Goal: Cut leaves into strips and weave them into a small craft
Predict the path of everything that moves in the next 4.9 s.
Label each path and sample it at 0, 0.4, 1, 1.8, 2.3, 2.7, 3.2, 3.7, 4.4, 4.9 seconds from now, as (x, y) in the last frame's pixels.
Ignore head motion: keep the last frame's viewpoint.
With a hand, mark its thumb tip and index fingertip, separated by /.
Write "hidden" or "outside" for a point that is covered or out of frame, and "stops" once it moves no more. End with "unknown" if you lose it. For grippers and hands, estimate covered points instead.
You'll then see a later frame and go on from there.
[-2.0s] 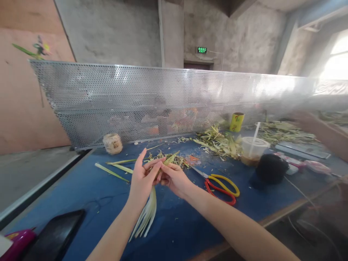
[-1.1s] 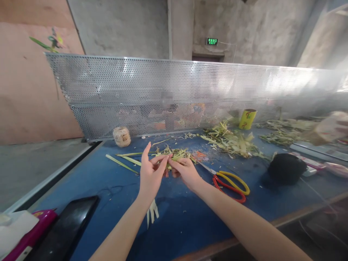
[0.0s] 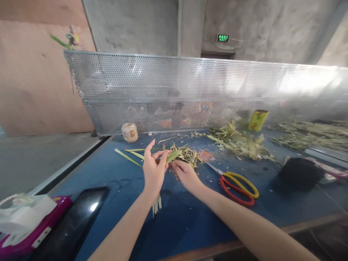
partly woven green leaf craft with pale loose strips: (168, 161) (168, 161) (169, 162) (169, 164) (171, 166) stops
left hand: (168, 152)/(155, 140) (169, 153)/(156, 142) (172, 156)/(160, 144) (172, 160)/(157, 146) (173, 155)/(161, 145) (176, 156)/(164, 145) (176, 157)/(165, 147) (174, 156)/(165, 146) (173, 156)/(163, 144) (175, 159)/(164, 141)
right hand: (172, 165)/(169, 173) (170, 175)/(168, 176) (173, 165)/(169, 171) (175, 164)/(173, 168) (176, 156)/(176, 164) (182, 152)/(180, 158) (178, 156)/(175, 158) (174, 160)/(174, 163) (178, 159)/(181, 161) (178, 162)/(180, 165)

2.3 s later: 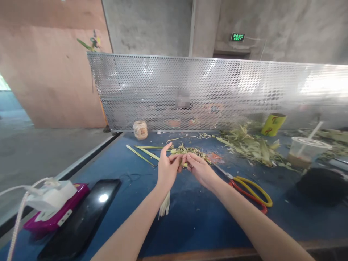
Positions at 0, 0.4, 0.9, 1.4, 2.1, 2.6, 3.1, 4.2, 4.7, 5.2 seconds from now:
right hand: (187, 154)/(186, 163) (192, 151)/(191, 157) (189, 155)/(185, 156) (184, 159)/(184, 162) (188, 158)/(191, 161) (188, 161)/(190, 164) (185, 163)/(183, 169) (191, 158)/(192, 166) (190, 158)/(191, 167) (190, 155)/(188, 162)

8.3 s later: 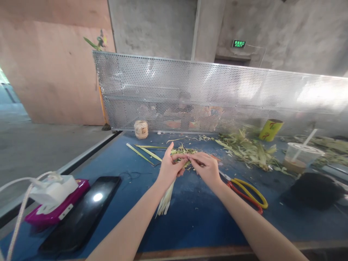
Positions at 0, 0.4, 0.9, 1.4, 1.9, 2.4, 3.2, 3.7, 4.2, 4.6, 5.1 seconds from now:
left hand: (190, 158)/(172, 142) (190, 157)/(172, 141) (188, 156)/(174, 142) (185, 153)/(174, 142) (186, 154)/(175, 143) (182, 154)/(174, 147) (177, 157)/(175, 153) (180, 156)/(176, 152) (182, 157)/(182, 156) (185, 159)/(186, 160) (187, 158)/(173, 137)
right hand: (192, 159)/(186, 158) (192, 159)/(187, 157) (191, 159)/(186, 157) (192, 158)/(187, 157) (192, 158)/(187, 157) (188, 163)/(185, 165) (184, 165)/(186, 171) (188, 158)/(186, 162) (188, 161)/(186, 162) (188, 165)/(186, 169) (188, 162)/(187, 168)

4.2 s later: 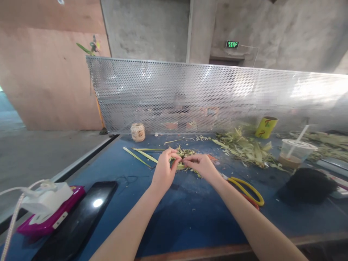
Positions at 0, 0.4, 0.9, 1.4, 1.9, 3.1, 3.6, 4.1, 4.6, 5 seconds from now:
left hand: (177, 158)/(178, 158) (180, 161)/(181, 161) (182, 159)/(168, 139) (180, 158)/(168, 140) (181, 158)/(167, 140) (184, 161)/(175, 142) (183, 160)/(169, 139) (183, 161)/(170, 140) (184, 164)/(180, 149) (185, 166)/(180, 149)
right hand: (184, 162)/(182, 163) (184, 166)/(182, 170) (184, 163)/(183, 169) (184, 164)/(183, 170) (184, 162)/(182, 166) (183, 167)/(180, 171) (182, 165)/(181, 171) (185, 162)/(184, 163) stops

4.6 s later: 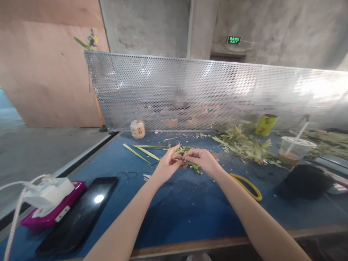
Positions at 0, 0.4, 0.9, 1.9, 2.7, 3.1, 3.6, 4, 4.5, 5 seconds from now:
partly woven green leaf craft with pale loose strips: (183, 163) (183, 163) (183, 163) (178, 163) (176, 164) (176, 164) (178, 164) (180, 168) stops
left hand: (183, 160)/(180, 145) (185, 162)/(179, 145) (183, 162)/(179, 147) (183, 157)/(173, 144) (177, 157)/(173, 148) (174, 157)/(171, 149) (177, 155)/(177, 148) (178, 158)/(183, 149) (180, 158)/(185, 149) (177, 154)/(173, 141)
right hand: (184, 159)/(184, 159) (186, 160)/(185, 161) (189, 160)/(184, 157) (186, 157)/(180, 155) (185, 158)/(179, 155) (185, 159)/(183, 153) (190, 153)/(194, 152) (184, 161)/(189, 158) (185, 162)/(185, 159) (184, 160)/(186, 158)

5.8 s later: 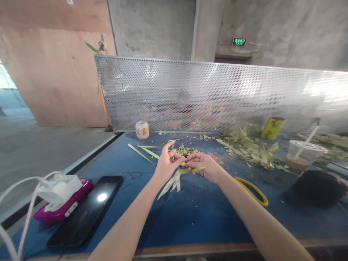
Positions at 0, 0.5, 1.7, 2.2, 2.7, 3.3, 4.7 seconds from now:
left hand: (185, 158)/(175, 141) (184, 157)/(174, 142) (188, 168)/(184, 151) (188, 168)/(182, 147) (187, 169)/(183, 148) (188, 168)/(185, 148) (180, 159)/(179, 150)
right hand: (188, 163)/(188, 160) (187, 161)/(186, 162) (187, 163)/(187, 156) (187, 166)/(187, 153) (189, 166)/(187, 152) (192, 164)/(190, 155) (189, 159)/(189, 156)

